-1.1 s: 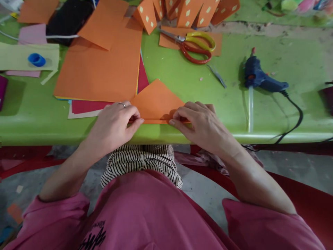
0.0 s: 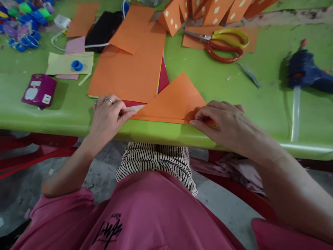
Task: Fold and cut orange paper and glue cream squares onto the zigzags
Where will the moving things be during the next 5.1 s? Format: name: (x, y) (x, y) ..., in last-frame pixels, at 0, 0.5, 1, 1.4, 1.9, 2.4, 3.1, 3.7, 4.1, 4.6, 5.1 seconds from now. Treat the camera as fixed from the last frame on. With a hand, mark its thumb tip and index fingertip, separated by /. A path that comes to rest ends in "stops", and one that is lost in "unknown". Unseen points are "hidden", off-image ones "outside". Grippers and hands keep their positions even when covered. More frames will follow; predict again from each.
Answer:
orange paper triangle: (176, 103) (181, 103) (180, 102) (183, 105) (185, 106) (185, 105) (182, 106) (175, 100) (176, 100) stops
left hand: (135, 112)/(124, 116) (178, 123)/(172, 121) (177, 121)/(173, 120) (176, 121)/(171, 121) (176, 120)/(170, 120) (175, 120)/(169, 121) (175, 120)/(169, 122) (189, 122)/(184, 122) stops
right hand: (191, 120)/(198, 124) (192, 121)/(194, 123) (192, 121)/(192, 126) (199, 122)/(210, 129) (218, 130)/(216, 129) (214, 124)/(216, 127) (199, 124)/(203, 128) (203, 120)/(207, 126) (217, 126)/(220, 129) (224, 127)/(228, 126) (206, 144)/(197, 127)

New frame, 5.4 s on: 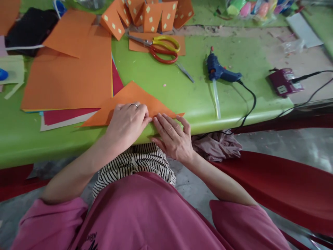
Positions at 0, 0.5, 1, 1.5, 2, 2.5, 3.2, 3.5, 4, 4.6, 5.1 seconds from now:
orange paper triangle: (133, 98) (136, 104) (134, 104) (131, 105) (135, 102) (135, 103) (135, 105) (135, 105) (129, 104) (131, 112) (134, 111)
left hand: (148, 116)/(144, 116) (121, 116)/(117, 118) (104, 117)/(94, 122) (82, 122)/(92, 109) (144, 148)/(137, 118) (141, 144)/(137, 120) (142, 146)/(138, 117) (118, 148)/(101, 117) (108, 132)/(118, 120) (119, 133)/(125, 130) (122, 125)/(118, 128)
right hand: (152, 138)/(151, 118) (148, 135)/(150, 115) (147, 134)/(147, 114) (147, 134)/(147, 114) (149, 135)/(148, 115) (132, 144)/(133, 118) (171, 134)/(180, 112) (173, 130)/(179, 111) (170, 122)/(173, 105) (151, 128)/(147, 126) (149, 121)/(153, 123)

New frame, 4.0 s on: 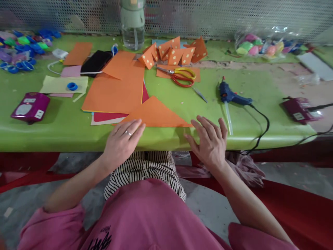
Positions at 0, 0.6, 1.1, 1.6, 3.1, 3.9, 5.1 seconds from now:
orange paper triangle: (155, 115) (154, 122) (157, 121) (155, 121) (156, 116) (156, 116) (159, 127)
left hand: (135, 134)/(144, 126) (143, 137)/(148, 134) (146, 130)/(142, 132) (124, 129)/(119, 131) (164, 148)/(165, 125) (146, 146)/(140, 121) (150, 138)/(157, 132)
right hand: (186, 133)/(189, 120) (169, 136)/(166, 134) (168, 130)/(171, 132) (168, 129)/(174, 131) (183, 124)/(192, 127) (160, 142)/(166, 120) (185, 142)/(185, 136)

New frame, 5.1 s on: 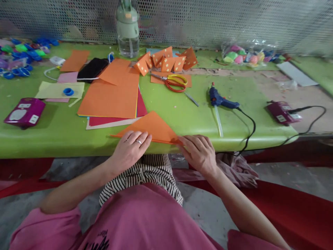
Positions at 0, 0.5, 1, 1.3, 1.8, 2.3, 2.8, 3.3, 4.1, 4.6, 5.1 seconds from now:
orange paper triangle: (153, 129) (172, 134) (164, 135) (163, 142) (164, 139) (166, 131) (167, 129) (164, 132) (165, 122) (165, 122) (166, 117)
left hand: (144, 141)/(152, 135) (159, 131)/(168, 128) (152, 131)/(157, 130) (151, 139)/(155, 133) (153, 145)/(156, 131) (152, 148)/(157, 132) (156, 148)/(159, 123) (149, 157)/(160, 128) (157, 158)/(163, 132) (162, 130)/(158, 121) (161, 129)/(158, 123)
right hand: (178, 144)/(178, 138) (193, 149)/(195, 140) (181, 148)/(177, 130) (157, 128)/(150, 121) (157, 125)/(148, 120) (154, 110)/(149, 103) (156, 110)/(150, 102) (156, 118)/(148, 108) (157, 107)/(151, 99) (157, 108)/(151, 100) (150, 93)/(151, 87)

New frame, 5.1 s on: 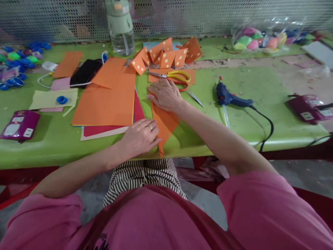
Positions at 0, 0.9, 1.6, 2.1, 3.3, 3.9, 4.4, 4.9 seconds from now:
orange paper triangle: (165, 122) (165, 139) (164, 128) (162, 126) (165, 123) (165, 126) (165, 123) (169, 116)
left hand: (160, 136)/(157, 128) (153, 147)/(160, 145) (156, 126)/(154, 117) (158, 117)/(154, 113) (158, 110)/(156, 108) (159, 110)/(156, 108) (160, 106)/(155, 98) (163, 106)/(159, 104)
right hand: (147, 96)/(148, 88) (180, 150)/(172, 141) (177, 134)/(182, 135) (175, 135)/(177, 128) (164, 107)/(166, 103) (164, 101)/(164, 103) (160, 94)/(165, 101) (168, 90)/(171, 99)

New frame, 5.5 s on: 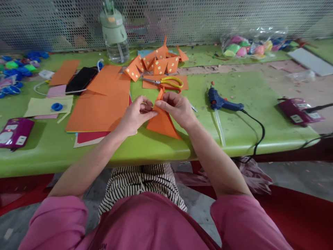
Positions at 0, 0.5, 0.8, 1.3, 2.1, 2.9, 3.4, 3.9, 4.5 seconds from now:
orange paper triangle: (163, 122) (176, 112) (176, 114) (154, 108) (136, 98) (135, 101) (133, 106) (130, 102) (126, 98)
left hand: (158, 112)/(150, 106) (164, 121)/(161, 118) (164, 127)/(158, 128) (151, 97)/(143, 107) (127, 87)/(120, 102) unknown
right hand: (157, 99)/(166, 106) (177, 82)/(176, 90) (174, 86)/(177, 95) (158, 104)/(158, 103) (157, 111)/(163, 99) (167, 103)/(179, 96) (168, 105)/(170, 97) (170, 105)/(170, 100) (170, 104)/(170, 104)

